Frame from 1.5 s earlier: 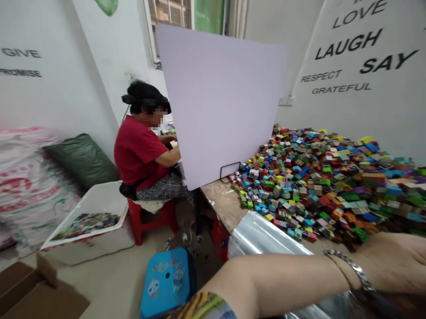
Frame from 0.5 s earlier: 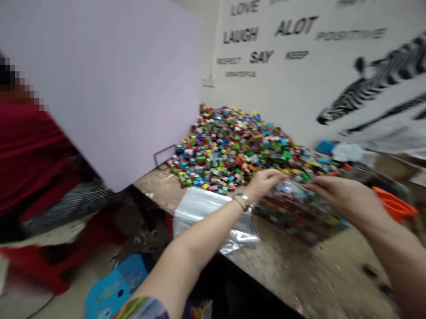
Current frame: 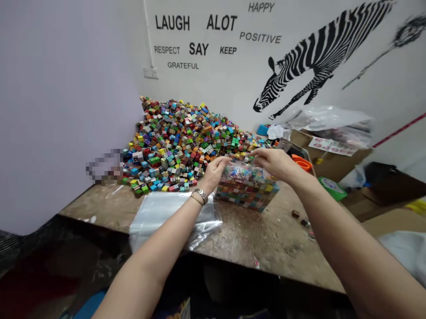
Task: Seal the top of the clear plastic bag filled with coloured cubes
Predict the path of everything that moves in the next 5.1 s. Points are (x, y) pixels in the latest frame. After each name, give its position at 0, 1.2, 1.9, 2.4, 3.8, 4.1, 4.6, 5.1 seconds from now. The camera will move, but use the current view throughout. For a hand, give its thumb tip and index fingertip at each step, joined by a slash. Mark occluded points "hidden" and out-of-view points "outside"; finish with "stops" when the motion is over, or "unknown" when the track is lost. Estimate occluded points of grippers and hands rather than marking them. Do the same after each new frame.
left hand: (229, 157)/(232, 162) (229, 155)/(232, 162) (251, 169)/(244, 169) (253, 166)/(246, 170) stops
right hand: (256, 158)/(249, 158) (262, 168)/(261, 171) (265, 165)/(263, 168) (263, 170)/(262, 165) (294, 167)/(293, 160) (293, 170)/(284, 167) (290, 169)/(282, 164) (286, 177)/(289, 178)

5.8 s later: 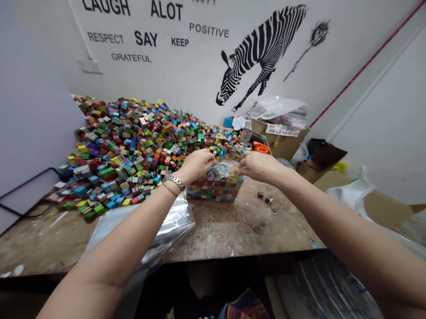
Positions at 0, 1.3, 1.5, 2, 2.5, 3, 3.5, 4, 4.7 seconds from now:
left hand: (217, 161)/(213, 166) (221, 160)/(214, 166) (222, 159)/(214, 167) (221, 160)/(216, 167) (219, 158)/(212, 165) (214, 167)/(204, 169) (199, 157)/(195, 164) (193, 159)/(193, 169) (196, 159)/(194, 169)
right hand: (239, 170)/(240, 171) (240, 164)/(239, 157) (237, 164)/(236, 165) (232, 163)/(233, 143) (224, 160)/(227, 162) (218, 166)/(220, 165) (216, 165)/(219, 166) (217, 166)/(220, 167) (214, 168)/(217, 168)

